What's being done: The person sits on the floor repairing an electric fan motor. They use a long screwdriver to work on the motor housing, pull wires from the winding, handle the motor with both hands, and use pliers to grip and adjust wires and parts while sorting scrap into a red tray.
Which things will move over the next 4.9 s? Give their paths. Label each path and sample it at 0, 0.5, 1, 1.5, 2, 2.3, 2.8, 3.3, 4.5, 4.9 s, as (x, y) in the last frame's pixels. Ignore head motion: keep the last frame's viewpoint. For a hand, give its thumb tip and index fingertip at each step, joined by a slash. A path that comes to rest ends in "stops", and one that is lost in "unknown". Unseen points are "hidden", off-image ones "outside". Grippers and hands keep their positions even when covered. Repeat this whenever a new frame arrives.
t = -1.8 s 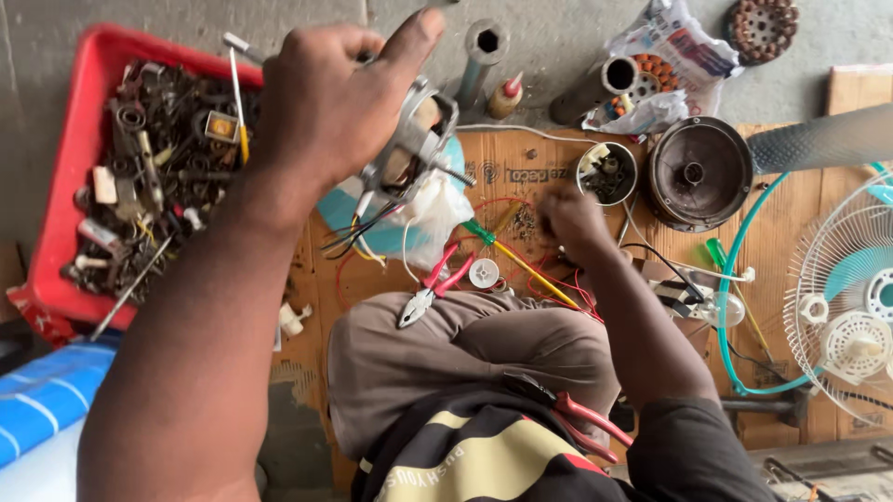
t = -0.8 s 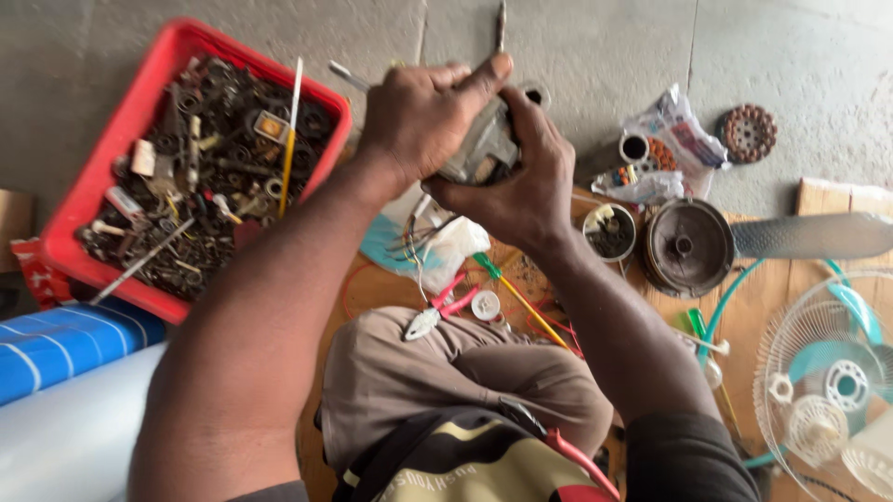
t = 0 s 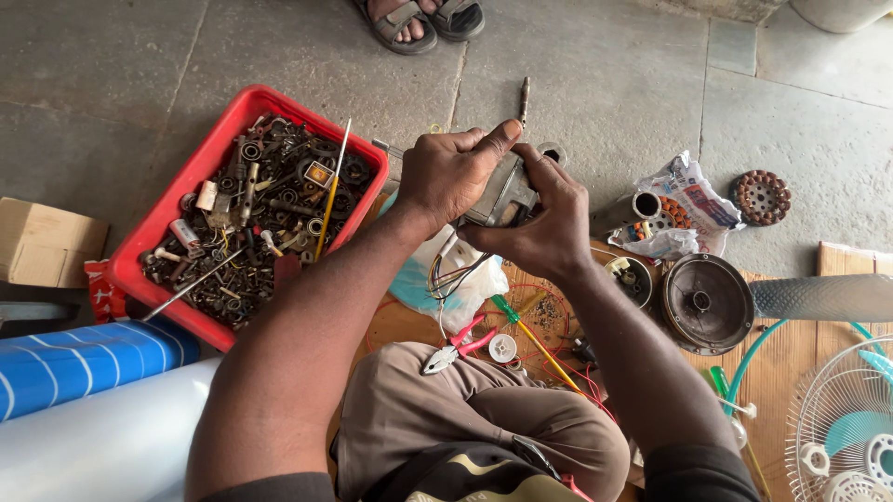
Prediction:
grey metal fan motor with wires: (500, 191) (490, 176) (473, 193) (467, 206) (461, 203) (463, 207) (461, 210) (464, 209) (530, 171) (505, 182)
left hand: (516, 131)/(502, 148) (465, 231)/(466, 135) (472, 247)/(485, 127) (455, 263)/(478, 140) (457, 263)/(479, 132) (459, 258)/(476, 138) (444, 259)/(465, 145) (447, 256)/(469, 149) (471, 236)/(484, 129) (465, 247)/(483, 137)
right hand: (464, 226)/(503, 146) (474, 230)/(509, 128) (452, 253)/(482, 145) (460, 256)/(475, 152) (451, 270)/(478, 153) (448, 258)/(478, 166) (457, 260)/(475, 163) (461, 261)/(475, 159) (507, 213)/(515, 135) (494, 230)/(508, 147)

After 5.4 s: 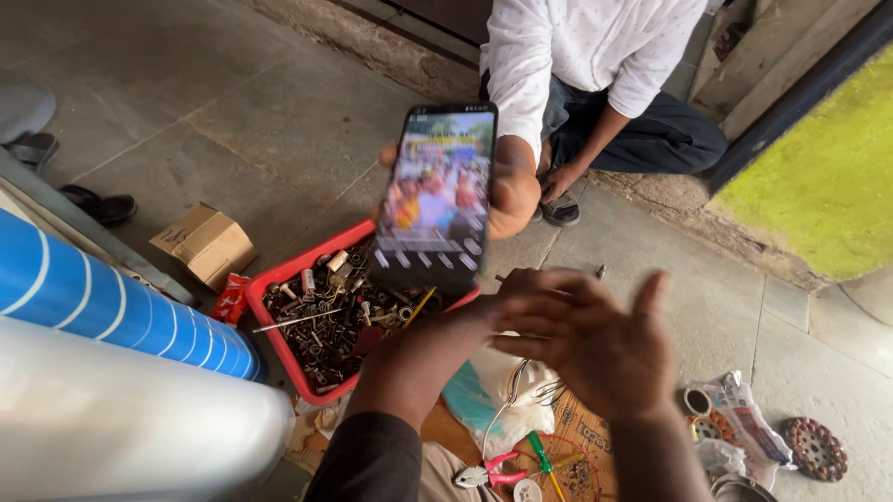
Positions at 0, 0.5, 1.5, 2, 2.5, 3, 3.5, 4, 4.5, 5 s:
grey metal fan motor with wires: (579, 320) (574, 310) (558, 330) (556, 334) (562, 328) stops
small yellow-handled screwdriver: hidden hidden (579, 437) (579, 437) (591, 437) (596, 450) (593, 457) stops
left hand: (569, 358)/(600, 280) (560, 356)/(580, 277) (550, 370)/(569, 285) (542, 369)/(565, 287) (549, 369)/(571, 284) stops
right hand: (662, 274)/(545, 283) (612, 316)/(608, 298) outside (575, 494)/(575, 500) (560, 453)/(578, 472) (581, 480)/(586, 483) (577, 486)/(583, 484) (581, 480)/(577, 482) stops

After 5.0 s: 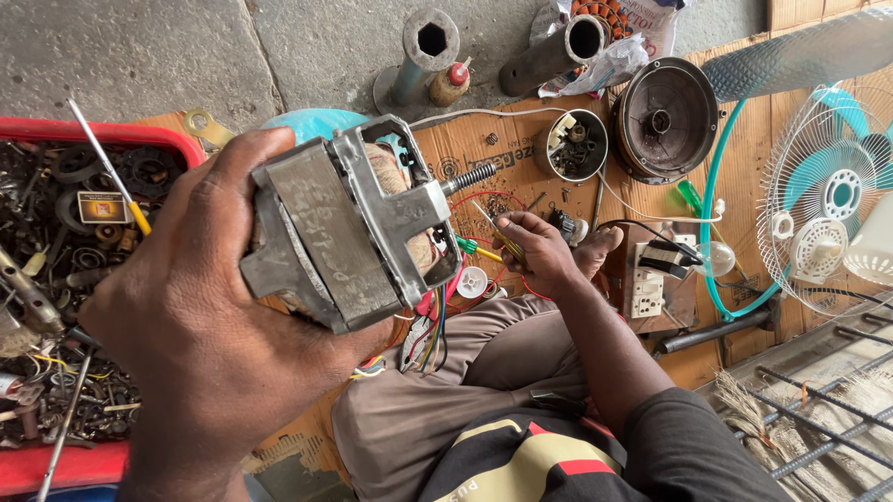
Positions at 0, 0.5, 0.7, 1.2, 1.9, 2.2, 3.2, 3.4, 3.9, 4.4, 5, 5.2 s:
grey metal fan motor with wires: (350, 229) (351, 227) (349, 228) (348, 227) (350, 230) (351, 218) (349, 149) (341, 142) (318, 145) (310, 160) (323, 137) (340, 166)
small yellow-handled screwdriver: (504, 237) (503, 237) (504, 238) (502, 240) (501, 241) (507, 230) (462, 388) (459, 379) (462, 389) (475, 416) (457, 393) (425, 386)
left hand: (400, 296)/(271, 134) (413, 289)/(276, 125) (410, 290)/(273, 132) (396, 285)/(273, 130) (389, 279)/(270, 134) (399, 257)/(273, 139) (388, 230)/(244, 83) (378, 216)/(233, 87) (363, 216)/(236, 109) (358, 224)/(229, 122) (361, 215)/(196, 69) (358, 238)/(251, 100)
right hand: (503, 218)/(499, 220) (503, 221)/(500, 223) (503, 221)/(499, 222) (502, 223)/(499, 224) (499, 221)/(495, 223) (515, 224)/(507, 216) (446, 273)/(430, 244) (435, 275)/(423, 243) (414, 291)/(398, 251) (408, 321)/(394, 269) (398, 288)/(387, 241) (374, 299)/(369, 243)

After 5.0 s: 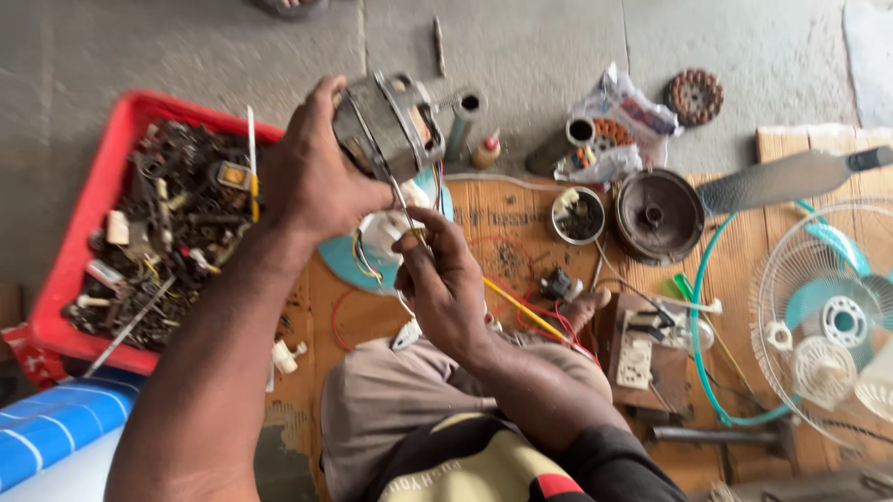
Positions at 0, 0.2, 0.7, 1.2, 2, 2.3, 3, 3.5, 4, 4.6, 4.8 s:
grey metal fan motor with wires: (386, 128) (391, 130) (366, 162) (360, 156) (360, 147) (362, 148) (361, 150) (355, 162) (357, 166) (361, 161) (366, 156)
small yellow-handled screwdriver: (416, 230) (397, 237) (415, 230) (434, 223) (438, 203) (440, 193) (447, 211) (498, 290) (499, 296) (493, 305) (485, 310)
left hand: (396, 189)/(334, 73) (388, 162)/(355, 91) (396, 222)/(370, 118) (383, 214)/(327, 95) (393, 176)/(337, 97) (389, 179)/(334, 93) (388, 181)/(320, 93) (385, 197)/(322, 101) (387, 202)/(323, 101) (392, 198)/(326, 100) (404, 193)/(328, 95)
right hand: (407, 242)/(409, 213) (388, 250)/(396, 214) (470, 307)/(460, 302) (429, 235)/(428, 211) (440, 211)/(441, 196) (442, 203)/(440, 190) (448, 215)/(445, 203) (494, 286)/(495, 279) (490, 299)/(496, 286) (475, 311)/(493, 296) (467, 258)/(468, 247)

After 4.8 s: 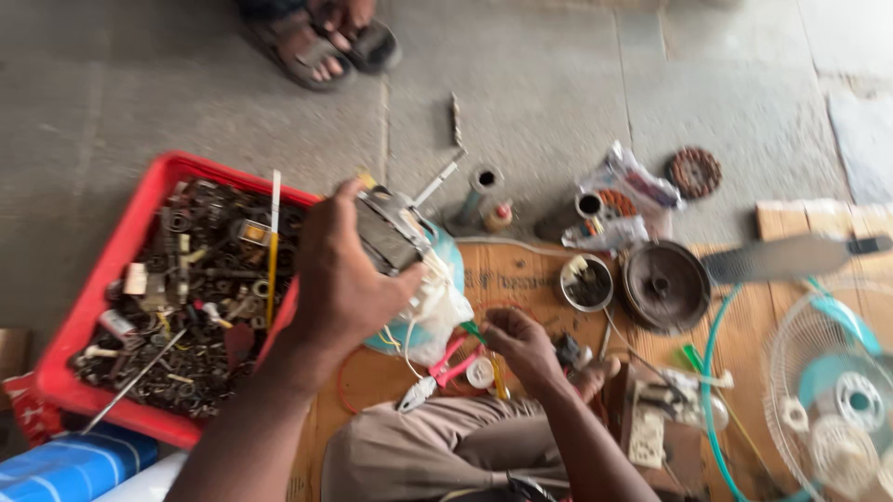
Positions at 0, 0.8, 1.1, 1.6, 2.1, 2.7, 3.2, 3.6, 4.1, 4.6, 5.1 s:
grey metal fan motor with wires: (389, 230) (423, 226) (427, 214) (429, 214) (428, 215) (435, 220) (442, 218) (442, 222) (444, 224) (439, 228) (435, 232)
left hand: (422, 264)/(358, 175) (400, 212)/(378, 218) (402, 216)/(382, 223) (432, 202)/(316, 170) (425, 199)/(318, 169) (428, 197)/(334, 196) (432, 200)/(341, 204) (429, 196)/(337, 191) (467, 175)/(313, 153) (448, 174)/(320, 170) (440, 182)/(325, 173)
right hand: (477, 322)/(478, 310) (397, 283)/(470, 178) (408, 255)/(459, 180) (401, 269)/(449, 169) (394, 268)/(447, 169) (408, 258)/(451, 189) (419, 258)/(463, 188) (422, 249)/(460, 191) (413, 267)/(457, 187) (409, 272)/(449, 196) (406, 275)/(447, 197)

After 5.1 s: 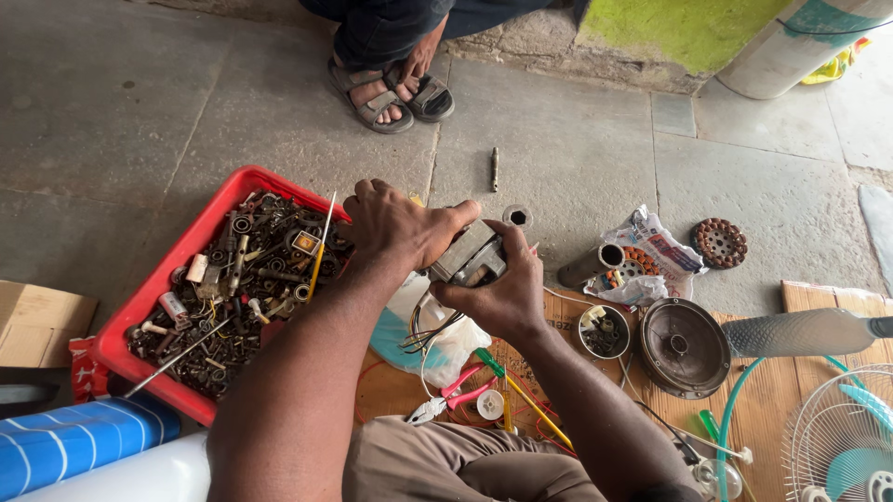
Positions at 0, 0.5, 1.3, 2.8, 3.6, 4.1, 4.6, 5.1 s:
grey metal fan motor with wires: (467, 255) (465, 257) (475, 259) (545, 291) (523, 275) (483, 247) (480, 241) (469, 241)
left hand: (478, 211)/(380, 194) (480, 214)/(390, 197) (481, 215)/(385, 191) (526, 325)/(497, 237) (501, 271)/(444, 212) (495, 209)/(459, 209) (455, 220)/(411, 206) (488, 327)/(486, 304)
right hand: (437, 289)/(482, 227) (436, 289)/(479, 231) (444, 290)/(489, 229) (547, 344)/(565, 263) (515, 323)/(545, 252) (459, 294)/(507, 217) (482, 276)/(503, 230) (473, 281)/(498, 236)

